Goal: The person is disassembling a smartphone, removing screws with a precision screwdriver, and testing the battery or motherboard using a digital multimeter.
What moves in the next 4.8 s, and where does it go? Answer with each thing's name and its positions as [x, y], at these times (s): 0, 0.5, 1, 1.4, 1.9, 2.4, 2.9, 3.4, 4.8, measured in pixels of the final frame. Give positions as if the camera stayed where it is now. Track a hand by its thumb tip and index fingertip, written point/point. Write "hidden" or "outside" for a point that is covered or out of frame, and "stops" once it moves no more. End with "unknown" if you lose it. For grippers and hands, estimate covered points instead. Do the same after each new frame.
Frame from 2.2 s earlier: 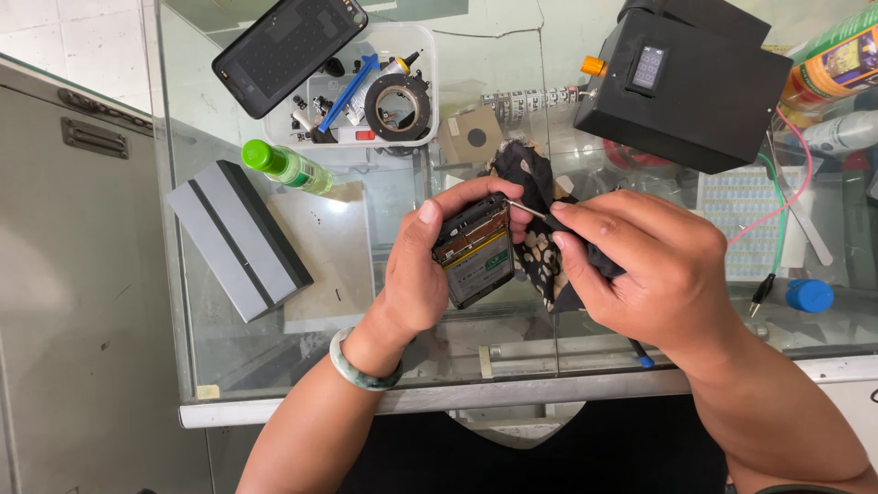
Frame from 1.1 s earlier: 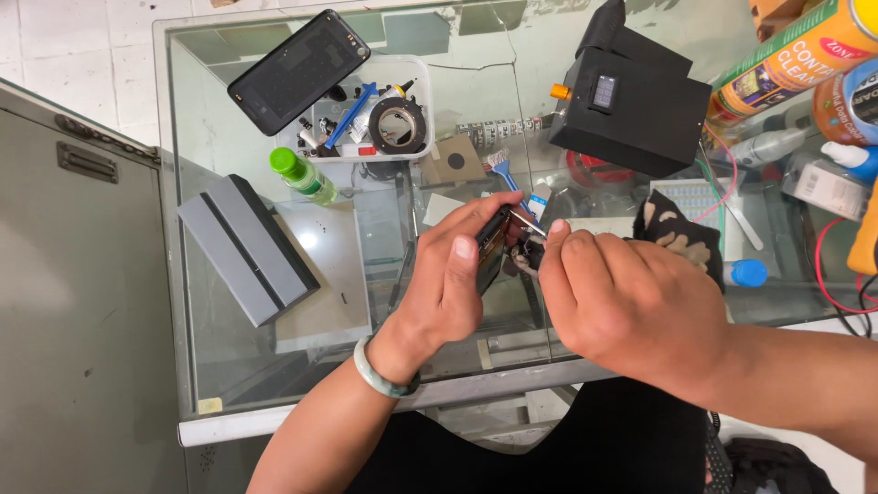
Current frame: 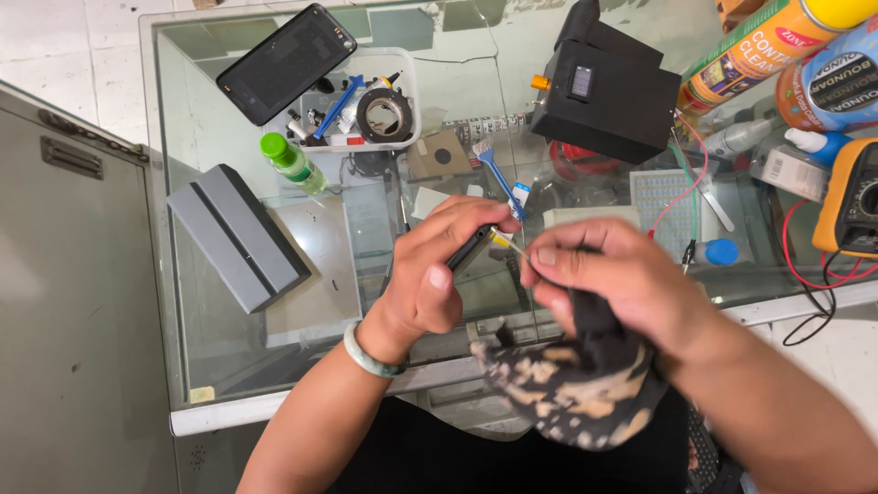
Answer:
opened smartphone with exposed battery: [469, 250] [461, 246] [459, 237] [466, 239] [501, 284] [484, 265] [477, 255] [471, 247] [480, 265]
black precision screwdriver with pink cap: [535, 261] [517, 259] [545, 146] [555, 127] [565, 119] [554, 118] [593, 115] [565, 133] hidden
black patterned cloth: [583, 384] [528, 368] [544, 200] [548, 194] [540, 167] [535, 172] [541, 171] [525, 186] [515, 152]
left hand: [435, 272]/[504, 215] [387, 214]/[481, 185] [383, 188]/[470, 167] [412, 179]/[472, 143] [442, 201]/[550, 220] [409, 179]/[502, 156] [390, 165]/[489, 142] [396, 159]/[477, 139] [412, 172]/[479, 158]
right hand: [536, 256]/[528, 283] [526, 264]/[503, 279] [547, 153]/[554, 132] [556, 132]/[557, 129] [559, 124]/[568, 117] [550, 119]/[555, 121] [577, 127]/[583, 118] [548, 137]/[554, 151] [532, 161]/[575, 184]

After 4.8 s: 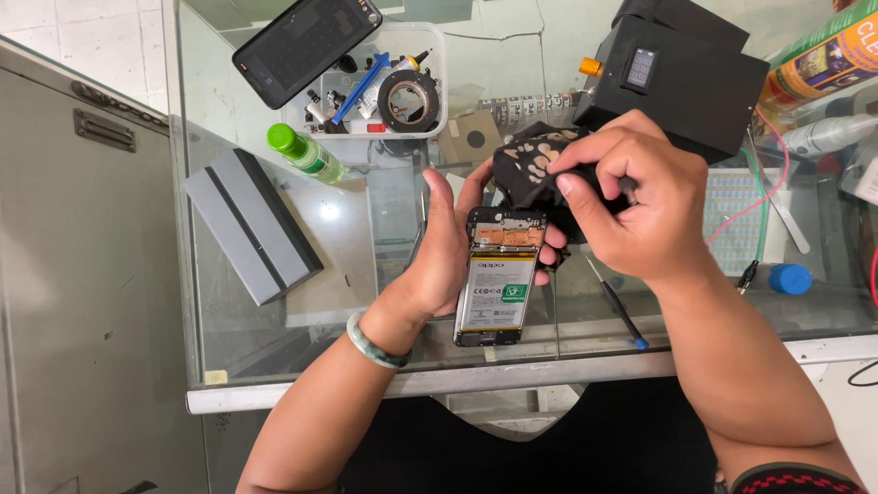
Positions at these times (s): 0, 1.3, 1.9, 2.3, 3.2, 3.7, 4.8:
opened smartphone with exposed battery: [499, 277] [488, 269] [490, 262] [488, 259] [486, 270] [462, 230] [494, 265]
black precision screwdriver with pink cap: hidden [538, 250] [610, 163] [578, 196] [539, 177] [625, 173] [650, 293]
black patterned cloth: [542, 172] [545, 166] [548, 157] [672, 242] stops
left hand: [428, 173]/[509, 153] [430, 177]/[450, 135] [427, 177]/[486, 130] [423, 183]/[487, 132] [464, 169]/[511, 196] [412, 145]/[466, 150] [478, 188]/[492, 174]
right hand: [568, 168]/[617, 198] [532, 211]/[521, 225] [604, 168]/[620, 148] [592, 210]/[607, 183] [524, 204]/[517, 135] [618, 181]/[582, 179] outside

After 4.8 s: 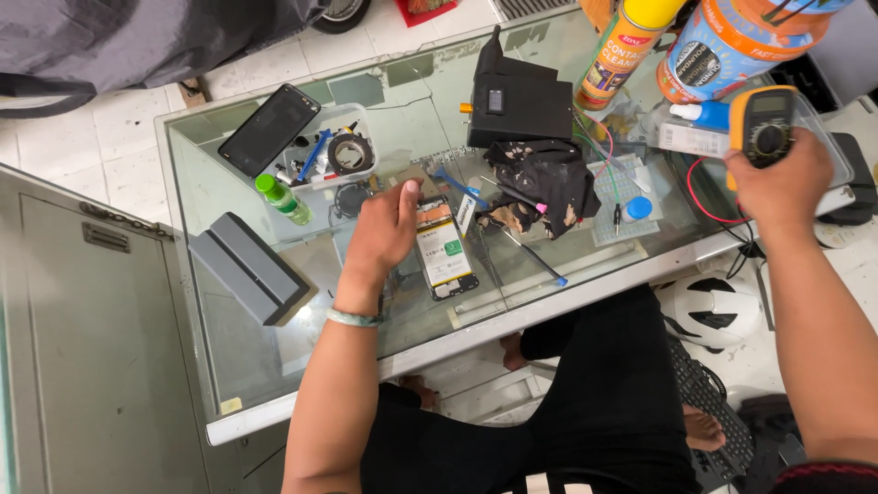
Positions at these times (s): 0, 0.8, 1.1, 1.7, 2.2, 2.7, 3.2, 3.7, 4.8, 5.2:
yellow digital multimeter: [763, 132] [398, 101] [377, 135] [390, 136] [343, 132] [332, 136] [338, 136] [336, 139] [312, 142] [309, 145]
red test probe with lead: hidden [607, 294] [609, 270] [614, 228] [606, 254] [621, 287] [616, 290] [586, 176] [559, 100] [661, 60]
black test probe with lead: hidden hidden hidden hidden hidden hidden hidden hidden [594, 190] [604, 171]
flat white retail package: [693, 140] [693, 140] [693, 140] [693, 140] [693, 140] [693, 140] [693, 140] [693, 140] [637, 189] [638, 177]
left hand: [411, 184]/[423, 183] [373, 169]/[375, 136] [384, 163]/[366, 127] [378, 172]/[376, 139] [336, 168]/[333, 148] [328, 170]/[325, 149] [333, 168]/[330, 148] [334, 168]/[333, 148] [312, 176]/[308, 153] [309, 176]/[291, 152]
right hand: [729, 150]/[774, 142] [413, 148]/[430, 73] [398, 181]/[406, 108] [433, 145]/[425, 128] [549, 141]/[529, 144] [624, 253]/[623, 261] [607, 245]/[630, 248] [606, 188]/[607, 186] [542, 29]/[535, 29] [718, 3]/[716, 16]

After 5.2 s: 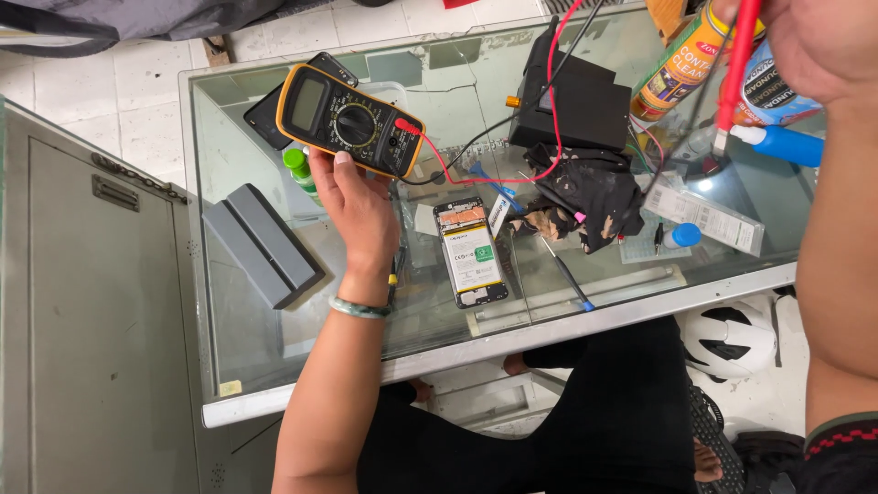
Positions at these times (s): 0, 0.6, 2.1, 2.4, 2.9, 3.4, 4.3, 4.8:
yellow digital multimeter: [350, 122] [362, 122] [467, 183] [476, 188] [487, 186] [492, 186] [462, 184] [474, 184]
red test probe with lead: [735, 71] [583, 61] [558, 137] stops
black test probe with lead: [650, 185] [522, 219] hidden hidden hidden hidden hidden hidden
left hand: [341, 155]/[325, 127] [352, 156]/[346, 127] [478, 212]/[453, 130] [487, 215]/[472, 147] [496, 214]/[478, 185] [497, 214]/[483, 199] [433, 202]/[470, 158] [442, 188]/[483, 159]
right hand: [817, 14]/[808, 29] [594, 26]/[600, 42] [485, 180]/[494, 179] [492, 188]/[499, 191] [509, 185]/[505, 202] [515, 184]/[511, 210] [539, 168]/[523, 173] [534, 166]/[521, 173]

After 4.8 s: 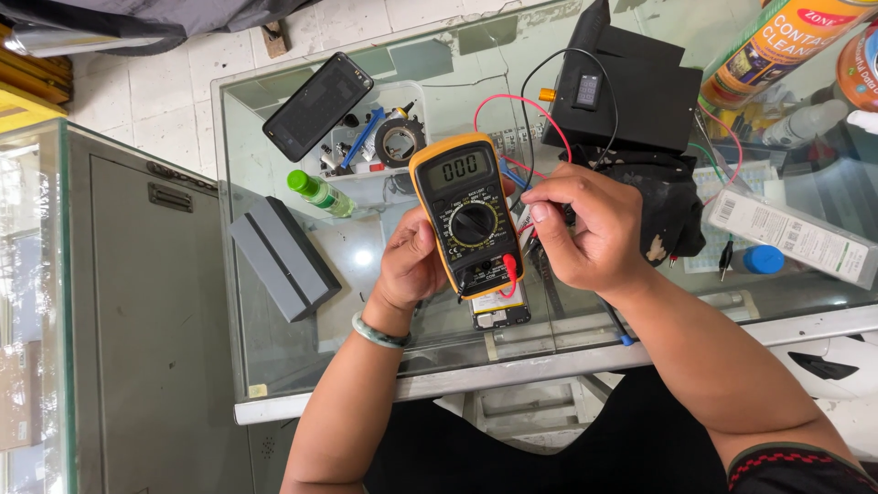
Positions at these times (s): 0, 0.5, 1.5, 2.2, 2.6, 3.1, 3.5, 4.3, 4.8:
yellow digital multimeter: [468, 217] [469, 218] [488, 217] [477, 216] [477, 178] [471, 79] [448, 131] [442, 149] [442, 149]
red test probe with lead: [525, 226] [525, 226] [525, 226] [525, 226] [525, 226] [525, 226] [525, 226] [525, 226] [577, 202]
left hand: [429, 225]/[482, 186] [432, 222]/[473, 199] [464, 240]/[487, 217] [441, 228]/[476, 209] [443, 197]/[470, 171] [392, 187]/[402, 157] [387, 191]/[404, 162] [458, 198]/[423, 164] [529, 190]/[536, 155]
right hand: [539, 198]/[526, 203] [539, 204]/[526, 209] [509, 222]/[514, 225] [606, 153]/[577, 180] [514, 185]/[502, 155] [493, 79]/[500, 64] [464, 131]/[471, 114] [577, 185]/[595, 201] [557, 200]/[589, 218]

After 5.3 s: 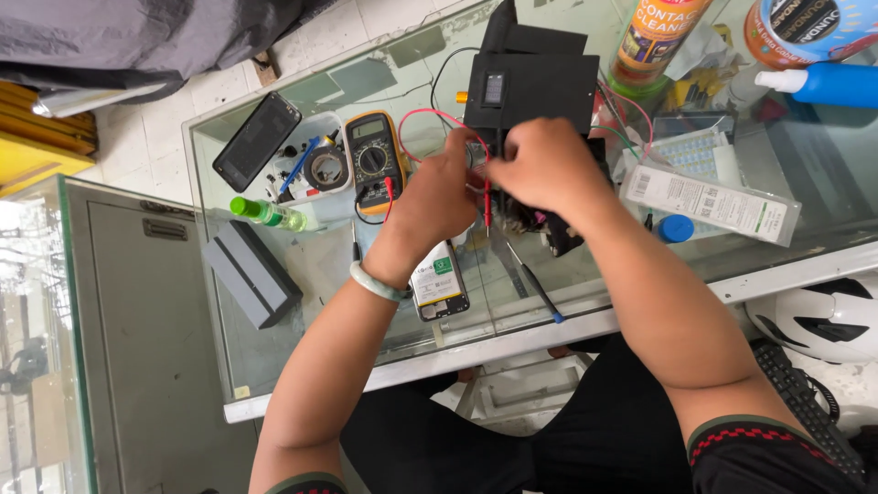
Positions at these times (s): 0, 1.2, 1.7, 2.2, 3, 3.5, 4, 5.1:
red test probe with lead: [487, 202] [371, 220] [372, 232] stops
black test probe with lead: [502, 199] [455, 145] [445, 165] [440, 172] stops
left hand: [475, 200]/[475, 145] [372, 230]/[363, 217] [363, 231]/[368, 226] [366, 231]/[373, 225] stops
right hand: [489, 169]/[513, 176] [456, 145]/[456, 143] [440, 168]/[439, 172] [438, 174]/[437, 178] stops

